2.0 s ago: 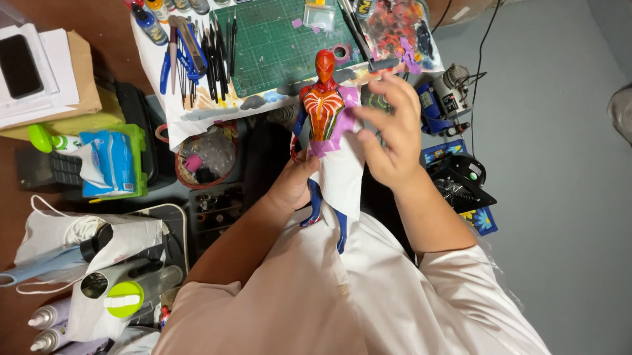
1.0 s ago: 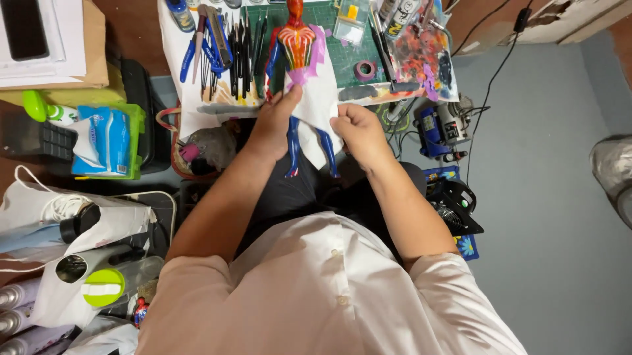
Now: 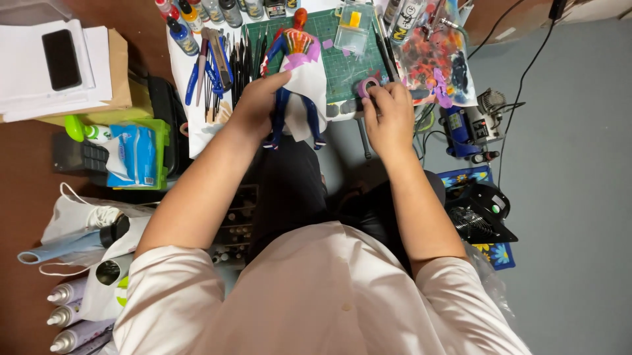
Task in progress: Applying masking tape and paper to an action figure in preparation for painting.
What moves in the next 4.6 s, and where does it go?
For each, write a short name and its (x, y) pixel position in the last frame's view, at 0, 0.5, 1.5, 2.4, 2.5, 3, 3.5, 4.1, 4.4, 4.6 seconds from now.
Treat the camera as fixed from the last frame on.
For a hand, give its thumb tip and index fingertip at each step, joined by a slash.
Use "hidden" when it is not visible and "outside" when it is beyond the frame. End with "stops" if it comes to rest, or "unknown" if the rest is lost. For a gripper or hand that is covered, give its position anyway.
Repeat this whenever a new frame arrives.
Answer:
Spider-Man action figure with paper mask: (296, 69) (292, 78) stops
roll of purple masking tape: (368, 88) (369, 95) (339, 156) (333, 166) (340, 170) (350, 171) (372, 114) (373, 80) (373, 80) hidden
torn strip of purple tape: hidden hidden hidden (356, 182) (353, 179) (359, 180) (378, 185) (398, 190) (359, 129) (328, 77)
left hand: (294, 73)/(293, 78) (267, 94)/(258, 85) (343, 172)/(338, 158) (340, 175)/(327, 175) (343, 178)/(331, 180) (353, 177)/(338, 178) (372, 118)/(355, 123) (352, 76)/(347, 64) (285, 112)/(286, 109) (293, 100)/(291, 95)
right hand: (368, 97)/(369, 94) (366, 105)/(369, 101) (356, 161)/(367, 122) (368, 187)/(385, 144) (345, 180)/(353, 158) (357, 182)/(361, 174) (360, 250)/(353, 244) (396, 193)/(399, 185) (356, 132)/(365, 110) (334, 73)/(337, 70)

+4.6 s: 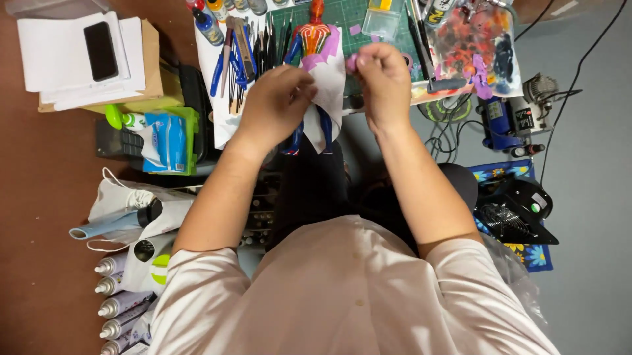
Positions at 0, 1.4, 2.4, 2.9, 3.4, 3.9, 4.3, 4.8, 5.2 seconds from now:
Spider-Man action figure with paper mask: (316, 67) (355, 101) (374, 127) (376, 130) (381, 135) (388, 135) (391, 134) (394, 135) (389, 136)
torn strip of purple tape: (352, 64) (386, 84) (402, 107) (401, 111) (411, 112) (419, 112) (419, 111) (421, 114) (417, 117)
left hand: (313, 90)/(313, 84) (329, 143)/(309, 149) (339, 159)/(317, 161) (344, 160)/(321, 162) (348, 161)/(324, 165) (350, 162)/(326, 167) (348, 161)/(327, 167) stops
right hand: (358, 59)/(362, 56) (401, 81)/(405, 77) (413, 102)/(420, 100) (409, 102)/(420, 102) (405, 109)/(424, 108) (405, 111)/(485, 65) (401, 112)/(496, 45) (413, 107)/(494, 53) (421, 115)/(430, 101)

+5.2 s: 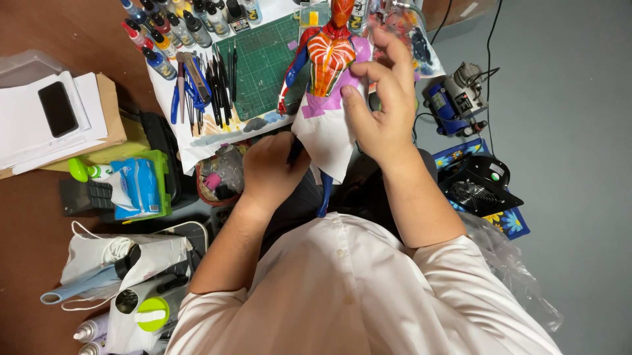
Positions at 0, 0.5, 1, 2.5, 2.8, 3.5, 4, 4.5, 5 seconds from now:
Spider-Man action figure with paper mask: (325, 104) (322, 107) (295, 113) (178, 191) (153, 201) (167, 169) (199, 136) (246, 129) (286, 133)
black tweezers: hidden hidden hidden hidden hidden hidden (228, 44) (303, 39) (341, 84)
left hand: (303, 150)/(285, 159) (299, 150)/(283, 160) (273, 149)/(264, 143) (201, 200)/(191, 189) (188, 199)/(184, 193) (175, 191)/(172, 189) (192, 177)/(188, 170) (224, 179)/(221, 171) (254, 170)/(247, 161)
right hand: (349, 84)/(353, 72) (358, 81)/(359, 75) (291, 149)/(299, 98) (359, 49)/(355, 49) (277, 83)/(272, 78) (224, 54)/(237, 54) (230, 43)/(236, 42) (306, 56)/(298, 26) (329, 96)/(329, 87)

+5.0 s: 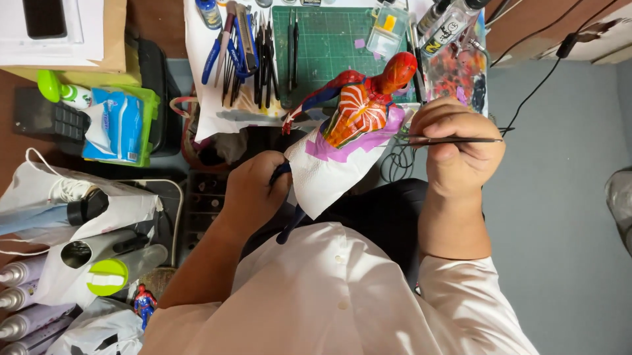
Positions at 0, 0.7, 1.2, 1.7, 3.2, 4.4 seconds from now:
black tweezers: (454, 141) (439, 133) (433, 140) hidden (372, 159) (400, 147)
right hand: (440, 151)/(430, 134) (432, 139)/(420, 130) (424, 144)/(416, 138) (458, 154)/(428, 151) (359, 137)/(362, 141) (362, 134)/(403, 112)

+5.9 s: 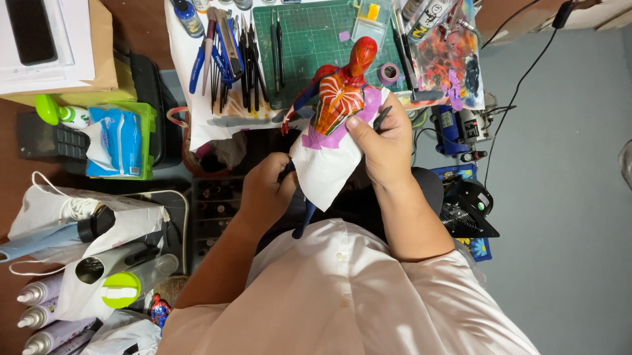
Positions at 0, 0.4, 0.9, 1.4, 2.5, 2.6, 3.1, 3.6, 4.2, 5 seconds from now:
Spider-Man action figure with paper mask: (326, 136) (324, 133) (323, 130) (325, 131) (326, 135) (325, 136) (325, 139) (328, 137) (337, 138) (339, 150)
black tweezers: (381, 117) (378, 113) (375, 111) (377, 108) (378, 108) (376, 108) (373, 111) (376, 110) (386, 105) (399, 109)
left hand: (289, 170)/(288, 167) (290, 171)/(287, 168) (289, 168)/(286, 164) (294, 170)/(289, 164) (307, 186)/(298, 151) (309, 184)/(304, 148) (312, 175)/(314, 146) (310, 175)/(312, 145) (316, 180)/(326, 171) (313, 184)/(320, 174)
right hand: (348, 117)/(359, 95) (332, 126)/(359, 83) (333, 124)/(366, 73) (350, 108)/(363, 75) (352, 105)/(359, 80) (351, 106)/(358, 81) (345, 114)/(356, 86) (349, 114)/(361, 84) (361, 110)/(366, 86) (378, 111)/(375, 94)

